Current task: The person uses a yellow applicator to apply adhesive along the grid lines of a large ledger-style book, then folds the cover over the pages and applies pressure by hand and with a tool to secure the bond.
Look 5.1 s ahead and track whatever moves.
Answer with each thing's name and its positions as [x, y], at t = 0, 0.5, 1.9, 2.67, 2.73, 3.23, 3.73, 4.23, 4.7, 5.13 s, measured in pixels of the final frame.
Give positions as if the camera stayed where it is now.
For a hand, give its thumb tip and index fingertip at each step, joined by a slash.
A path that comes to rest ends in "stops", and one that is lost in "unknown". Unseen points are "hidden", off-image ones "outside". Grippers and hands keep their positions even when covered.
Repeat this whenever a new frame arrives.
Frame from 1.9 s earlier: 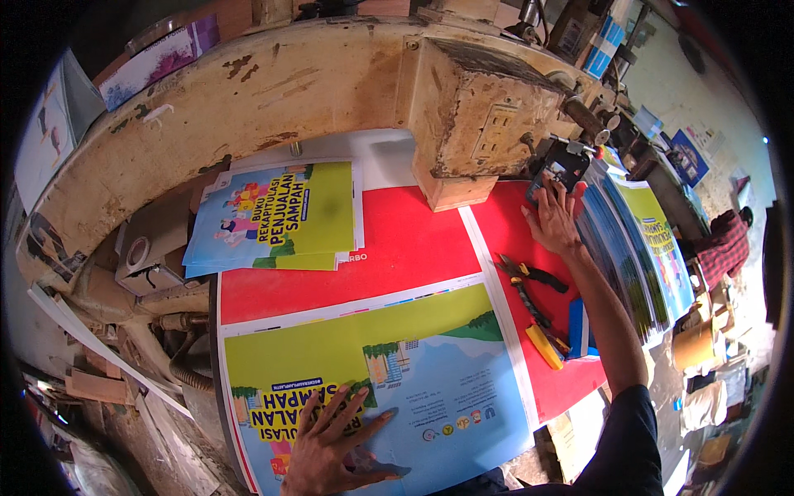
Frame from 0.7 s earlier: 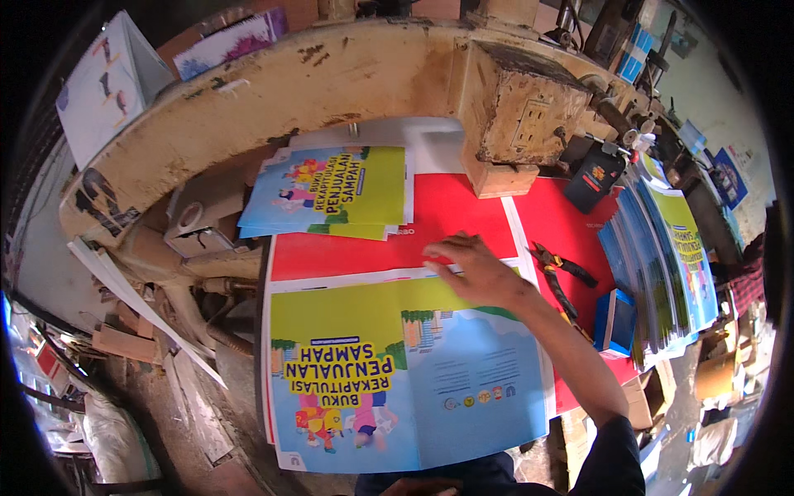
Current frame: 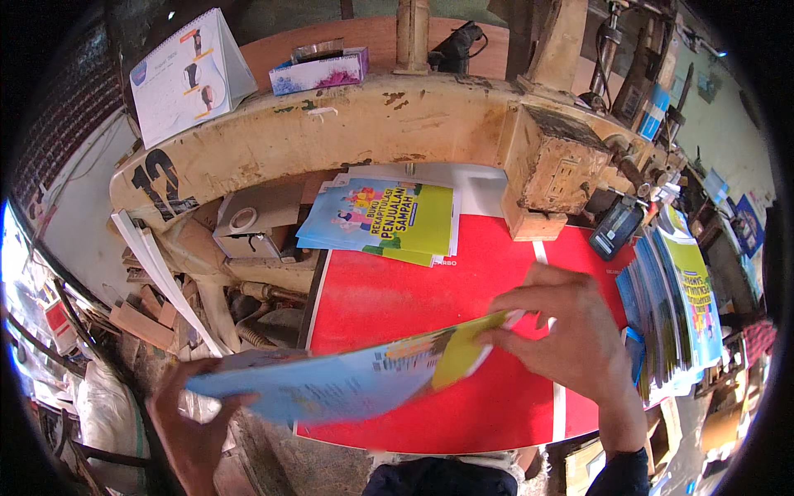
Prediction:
blue and green booklet: [354, 374] [389, 218] [396, 220] stops
blue and green booklet: [692, 288] [692, 288] [574, 362] [465, 366] [465, 365] [427, 383] stops
left hand: [255, 404]/[218, 364] [296, 243]/[299, 225] [571, 424]/[579, 395] [461, 412]/[461, 373] [456, 410]/[455, 376] [297, 381]/[297, 379] outside outside outside [295, 484]/[307, 486]
right hand: [494, 342]/[490, 305] [447, 257]/[452, 239] [626, 375]/[628, 351] [456, 469]/[498, 358] [462, 457]/[502, 356] [538, 391]/[541, 380] outside outside outside outside

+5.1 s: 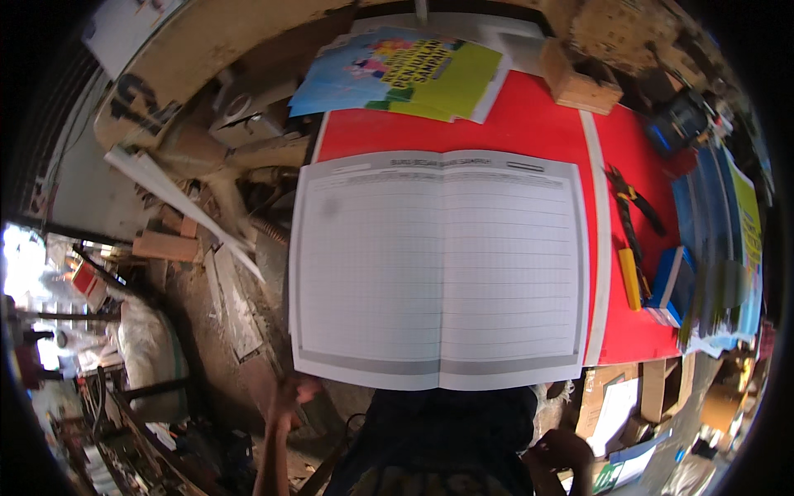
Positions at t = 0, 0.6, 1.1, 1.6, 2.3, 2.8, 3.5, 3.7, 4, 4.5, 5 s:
yellow stapler: [630, 278] [630, 278] [630, 278] [630, 278] [630, 278] [630, 278] [539, 256] [498, 246] [486, 234] [488, 230] [493, 222]
left hand: [304, 385]/[317, 386] [279, 348]/[270, 325] [244, 279]/[224, 245] [461, 291]/[453, 225] [451, 286]/[421, 185] [451, 289]/[419, 192] [457, 292]/[423, 195] [468, 298]/[434, 195] [472, 302]/[437, 199] [479, 301]/[442, 200] [473, 306]/[441, 200]
right hand: [524, 450]/[529, 448] [321, 381]/[321, 352] [339, 359]/[349, 338] [554, 366]/[565, 362] [619, 215]/[640, 194] [636, 258]/[647, 258] [529, 271]/[534, 244] [489, 255]/[494, 231] [488, 245]/[479, 220] [493, 242]/[480, 217] [476, 233]/[482, 224]

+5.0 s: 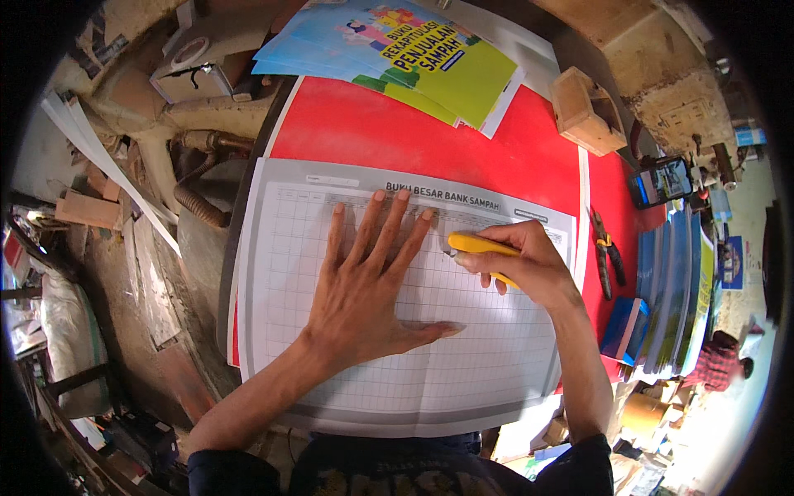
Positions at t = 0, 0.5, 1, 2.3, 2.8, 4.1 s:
yellow stapler: [481, 252] [477, 268] [477, 266] [475, 265] [468, 277] [466, 355]
right hand: [461, 261]/[462, 247] [465, 277]/[465, 249] [466, 276]/[465, 251] [454, 277]/[457, 253] [454, 296]/[456, 261] [460, 359]/[454, 336]

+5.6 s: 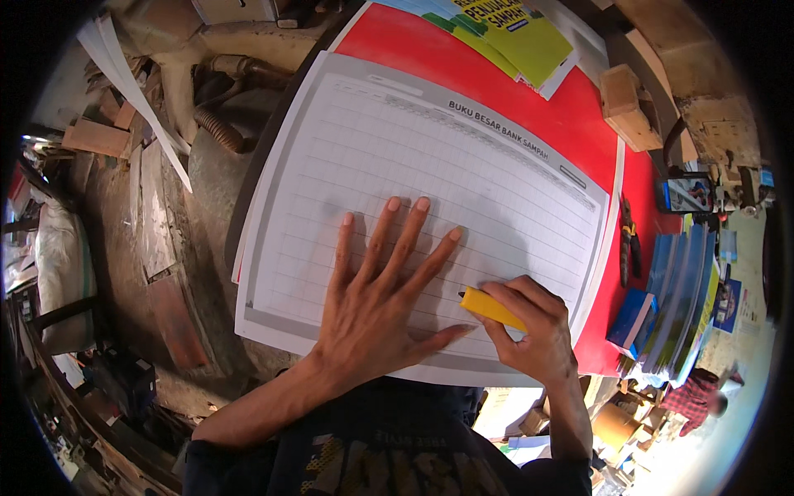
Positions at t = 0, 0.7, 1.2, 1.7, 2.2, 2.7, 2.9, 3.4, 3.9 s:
blue and green booklet: [444, 233] [444, 233] [444, 233] [434, 235] [679, 205] [443, 235] [447, 241] [434, 238] [434, 238]
yellow stapler: [493, 310] [488, 307] [465, 317] [603, 298] [607, 304] [612, 310] [612, 310] [556, 254] [512, 228]
right hand: [484, 317]/[485, 286] [476, 316]/[475, 286] [469, 332]/[461, 304] [600, 292]/[617, 275] [620, 296]/[643, 275] [536, 307]/[550, 290] [588, 308]/[615, 298] [529, 253]/[545, 229] [500, 240]/[502, 209]

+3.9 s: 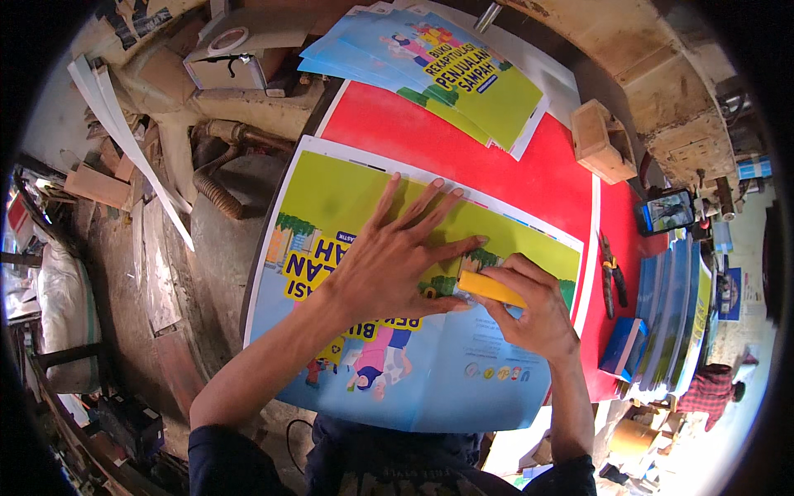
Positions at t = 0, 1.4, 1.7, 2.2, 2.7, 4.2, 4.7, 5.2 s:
yellow stapler: [491, 289] [535, 337] [455, 381] [458, 382] [478, 367] [587, 352] stops
right hand: [483, 299]/[482, 272] [510, 345]/[508, 330] [456, 390]/[454, 368] [466, 385]/[459, 365] [460, 382]/[463, 364] [411, 372]/[407, 364] [400, 387]/[401, 360] [589, 273]/[605, 272]

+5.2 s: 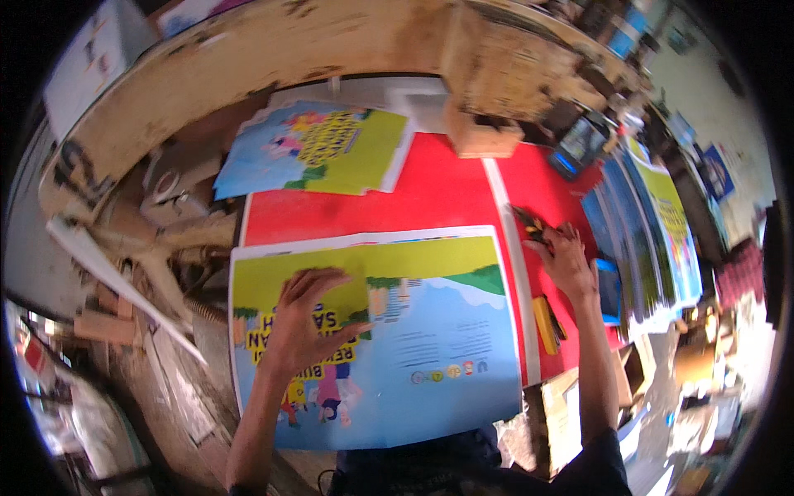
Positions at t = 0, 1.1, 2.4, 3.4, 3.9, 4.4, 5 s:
black and yellow pliers: [535, 227] [420, 291] [415, 304] [412, 327] [621, 309] [631, 322] [632, 327]
left hand: [362, 329]/[344, 281] [380, 331]/[360, 269] [378, 332]/[359, 269] [373, 335]/[374, 277] [366, 330]/[368, 276] [360, 330]/[355, 274] [352, 326]/[356, 271]
right hand: [529, 244]/[547, 235] [455, 295]/[432, 288] [438, 325]/[440, 281] [429, 341]/[434, 335] [613, 334]/[616, 321] [640, 344]/[637, 320] [643, 336]/[648, 311]

